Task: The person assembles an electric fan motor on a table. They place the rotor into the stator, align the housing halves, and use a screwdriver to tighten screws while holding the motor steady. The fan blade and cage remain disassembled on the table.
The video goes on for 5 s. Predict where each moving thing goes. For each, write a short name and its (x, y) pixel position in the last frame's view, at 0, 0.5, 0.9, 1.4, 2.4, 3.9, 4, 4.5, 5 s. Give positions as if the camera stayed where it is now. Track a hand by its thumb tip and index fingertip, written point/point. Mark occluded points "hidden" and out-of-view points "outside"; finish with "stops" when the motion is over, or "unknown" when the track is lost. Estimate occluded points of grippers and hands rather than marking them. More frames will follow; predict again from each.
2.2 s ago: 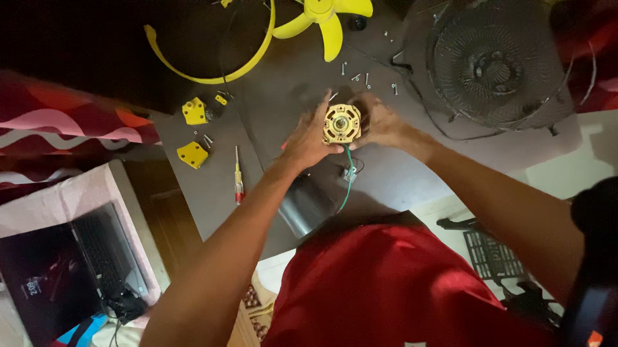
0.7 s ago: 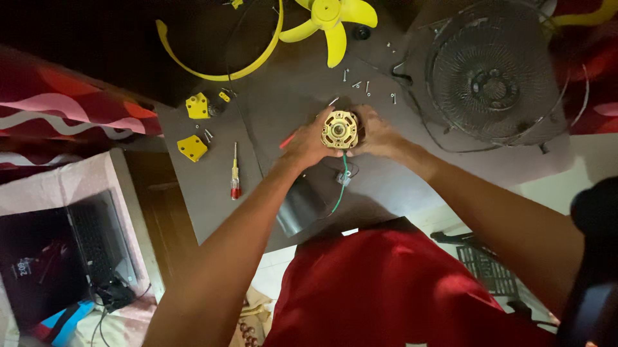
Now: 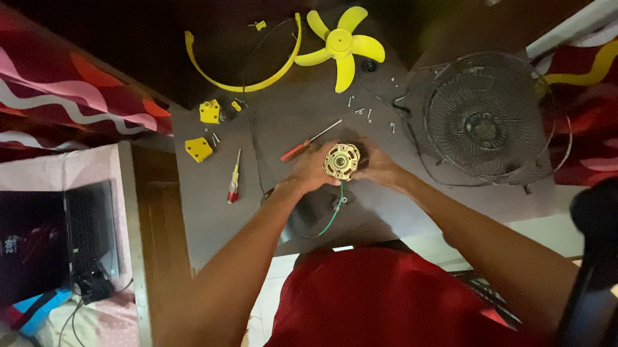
long silver screw: (394, 128) (394, 128) hidden hidden hidden (361, 157) (361, 158) hidden hidden
left hand: (338, 186)/(336, 140) (346, 181)/(337, 140) (345, 183)/(337, 140) (346, 185)/(339, 140) (347, 188)/(341, 143) (349, 190)/(340, 147) (349, 189)/(340, 146) (352, 184)/(336, 143) (352, 174)/(330, 139)
right hand: (351, 178)/(350, 145) (356, 161)/(355, 152) (380, 152)/(389, 121) (387, 154)/(385, 144) (377, 164)/(378, 153) (365, 160)/(369, 148) (365, 161)/(369, 149) (374, 160)/(378, 150) (372, 157)/(377, 152)

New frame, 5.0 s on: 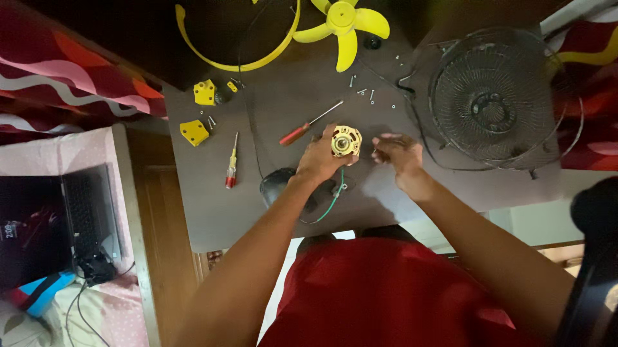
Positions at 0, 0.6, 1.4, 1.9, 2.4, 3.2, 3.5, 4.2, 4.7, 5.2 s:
right hand: (377, 141)/(382, 136) (364, 133)/(364, 127) (367, 136)/(364, 127) (363, 135)/(363, 123) (359, 137)/(360, 124) (371, 136)/(372, 127) (396, 121)/(403, 119) (391, 112)/(399, 107) (389, 114)/(393, 113) (374, 130)/(375, 127)

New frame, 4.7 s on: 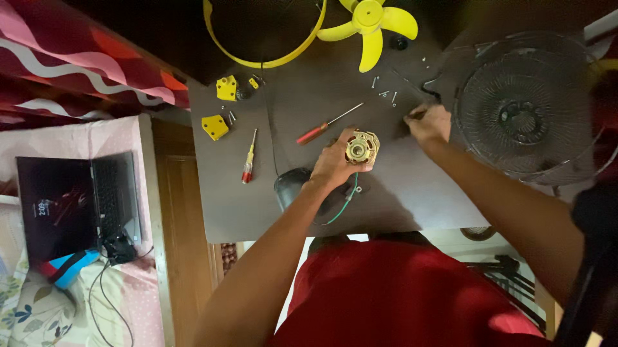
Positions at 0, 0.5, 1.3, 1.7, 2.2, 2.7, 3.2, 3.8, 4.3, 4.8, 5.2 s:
red-handled screwdriver: (328, 124) (328, 124) (328, 124) (328, 124) (328, 124) (328, 124) (328, 125) (327, 108) (366, 106) (381, 119) (385, 120)
left hand: (370, 168)/(356, 130) (370, 170)/(355, 132) (369, 169)/(353, 130) (369, 163)/(348, 126) (366, 163)/(348, 122) (362, 159)/(350, 125) (312, 143)/(306, 125) (314, 117)/(308, 111) (363, 108)/(357, 95) (377, 125)/(374, 111) (380, 123)/(378, 112)
right hand: (407, 118)/(411, 117) (391, 133)/(392, 131) (380, 144)/(376, 139) (379, 140)/(377, 133) (379, 141)/(374, 132) (380, 148)/(376, 134) (382, 144)/(376, 131) (384, 146)/(378, 133) (383, 139)/(381, 131) stops

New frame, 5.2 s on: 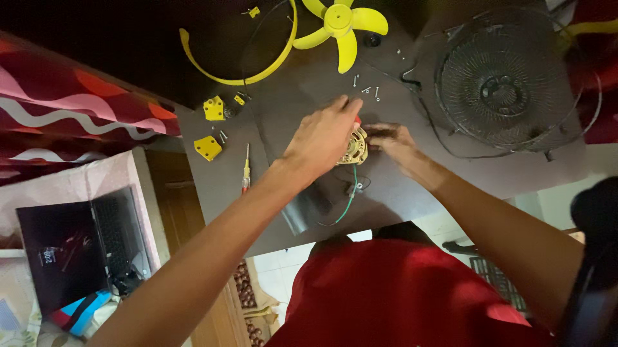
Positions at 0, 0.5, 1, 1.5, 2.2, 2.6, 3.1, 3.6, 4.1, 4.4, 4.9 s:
brass-coloured fan motor: (353, 147) (353, 147) (355, 149) (355, 152) (357, 153) (357, 155) (355, 157) (352, 159) (350, 161) (337, 158) (331, 160)
left hand: (354, 124)/(351, 113) (359, 116)/(343, 110) (364, 116)/(350, 111) (366, 124)/(360, 107) (366, 125)/(365, 109) (359, 130)/(363, 104) (356, 136)/(364, 113) (358, 129)/(354, 107) (341, 132)/(346, 109) (323, 138)/(331, 122) (329, 140)/(329, 118)
right hand: (369, 139)/(364, 128) (370, 142)/(363, 129) (366, 141)/(362, 130) (367, 143)/(363, 133) (364, 140)/(361, 131) (367, 143)/(362, 133) (366, 143)/(361, 133) (361, 143)/(356, 134) (358, 151)/(351, 139) (352, 157)/(347, 141) (350, 157)/(342, 144)

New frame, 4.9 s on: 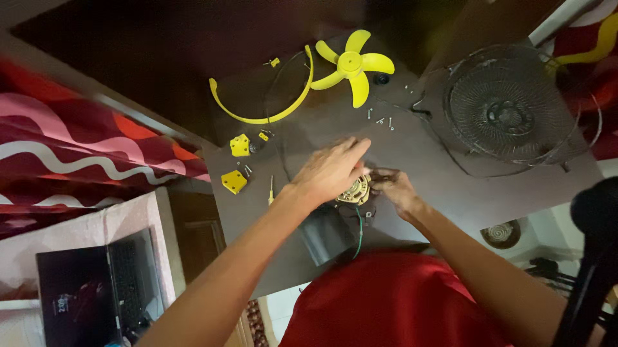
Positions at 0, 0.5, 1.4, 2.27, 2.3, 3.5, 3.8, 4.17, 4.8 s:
brass-coloured fan motor: (354, 189) (358, 191) (362, 195) (357, 191) (357, 191) (340, 191) stops
left hand: (365, 167)/(362, 148) (360, 174)/(361, 160) (360, 181)/(356, 167) (349, 178)/(359, 166) (348, 179)/(358, 167) (316, 193)/(316, 189) (325, 196)/(317, 195) (323, 202)/(322, 191) (323, 198)/(318, 190)
right hand: (372, 186)/(364, 174) (371, 188)/(364, 177) (370, 188)/(366, 182) (371, 187)/(369, 175) (372, 187)/(369, 175) (354, 186)/(352, 170) (356, 189)/(353, 171) stops

